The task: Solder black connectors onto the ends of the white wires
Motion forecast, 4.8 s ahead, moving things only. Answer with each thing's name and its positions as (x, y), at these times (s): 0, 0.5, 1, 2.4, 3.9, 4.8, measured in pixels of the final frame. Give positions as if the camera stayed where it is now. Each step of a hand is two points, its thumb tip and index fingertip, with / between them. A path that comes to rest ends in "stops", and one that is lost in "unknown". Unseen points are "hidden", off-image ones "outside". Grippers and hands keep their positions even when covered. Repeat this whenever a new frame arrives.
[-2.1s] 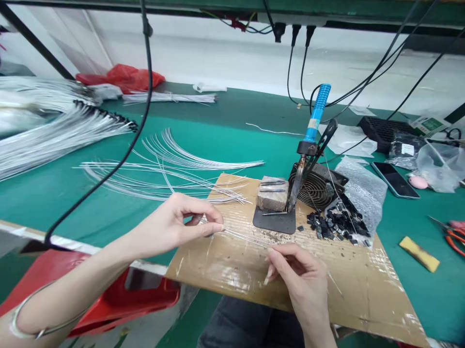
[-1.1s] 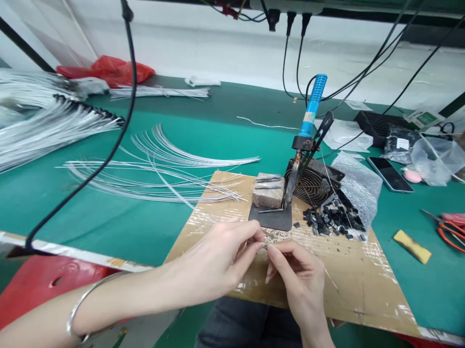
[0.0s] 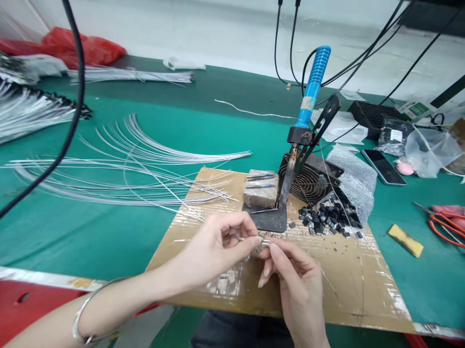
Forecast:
pair of thin white wires: (171, 201) (168, 201) (167, 202) (157, 206) (142, 210) (142, 208)

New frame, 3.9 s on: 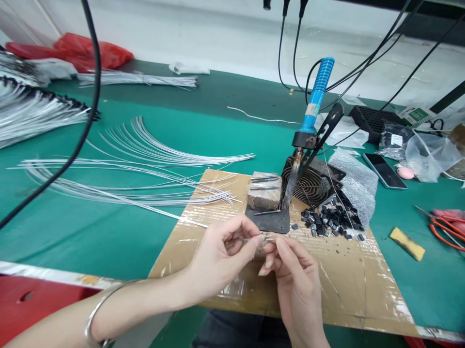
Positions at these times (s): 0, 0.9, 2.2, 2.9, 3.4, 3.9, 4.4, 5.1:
pair of thin white wires: (154, 209) (153, 207) (151, 208) (123, 196) hidden hidden hidden hidden
left hand: (265, 236)/(257, 245) (264, 242)/(258, 250) (259, 235)/(254, 244) (220, 182)/(220, 186) (222, 158)/(218, 155) (216, 146)/(213, 146) (232, 152)/(230, 146) (231, 153)/(230, 146)
right hand: (279, 241)/(269, 242) (275, 246)/(270, 249) (274, 243)/(269, 242) (346, 259)/(335, 252) (336, 259)/(329, 253) (334, 260)/(325, 253) (331, 257)/(321, 251) (329, 256)/(319, 250)

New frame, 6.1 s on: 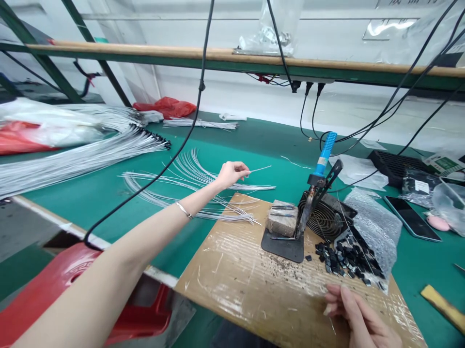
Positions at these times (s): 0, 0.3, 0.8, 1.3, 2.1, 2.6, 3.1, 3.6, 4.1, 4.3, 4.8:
pair of thin white wires: (206, 176) (194, 178) (203, 212) (201, 224) (208, 217) stops
left hand: (252, 171)/(250, 170) (248, 189)/(240, 189) (248, 255)/(236, 254) (251, 261)/(241, 261) (288, 265)/(277, 273) (286, 258)/(279, 269) (289, 263)/(279, 269) (286, 265)/(277, 274) (284, 266)/(274, 277) (284, 264)/(275, 274) (283, 262)/(277, 271)

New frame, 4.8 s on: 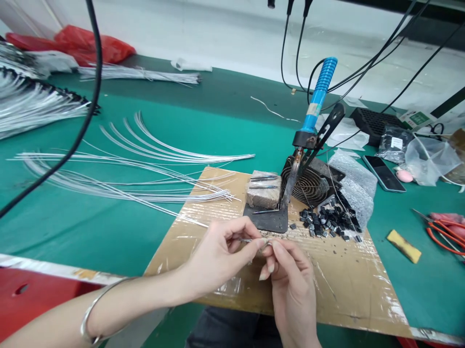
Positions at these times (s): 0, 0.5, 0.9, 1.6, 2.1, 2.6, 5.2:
left hand: (267, 241)/(260, 250) (269, 241)/(259, 250) (265, 235)/(258, 245) (265, 238)/(258, 248) (267, 239)/(259, 250) (262, 237)/(258, 248) (209, 140)/(205, 144)

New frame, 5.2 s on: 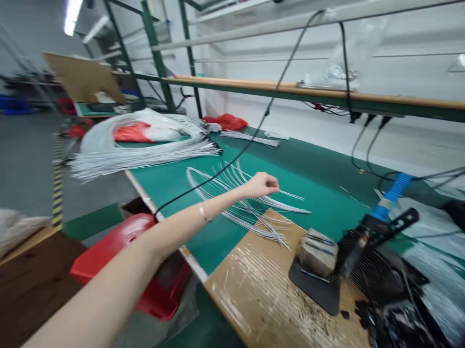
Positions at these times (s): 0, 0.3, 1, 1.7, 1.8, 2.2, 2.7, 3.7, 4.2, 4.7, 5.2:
pair of thin white wires: (243, 178) (243, 205) (255, 233) (249, 226) stops
left hand: (283, 191)/(279, 192) (270, 243)/(262, 249) (305, 316)/(301, 330) (319, 302)/(306, 304) (319, 303)/(306, 304) (318, 301)/(305, 308) (317, 303)/(302, 307) (318, 296)/(306, 300) (317, 296)/(306, 301) (317, 298)/(305, 304) (315, 297)/(303, 305)

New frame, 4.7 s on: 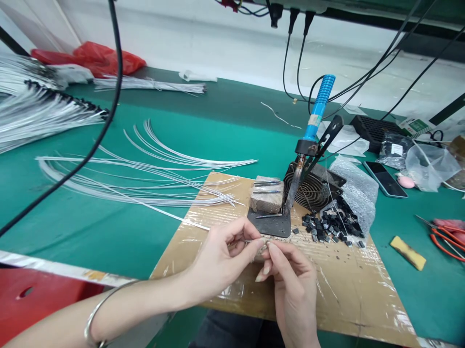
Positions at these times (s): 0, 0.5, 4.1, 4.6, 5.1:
pair of thin white wires: hidden hidden (186, 153) (168, 127) (70, 238)
left hand: (267, 240)/(258, 249) (266, 240)/(258, 250) (218, 151)/(217, 146) (205, 133)/(203, 136) (143, 249)/(133, 262)

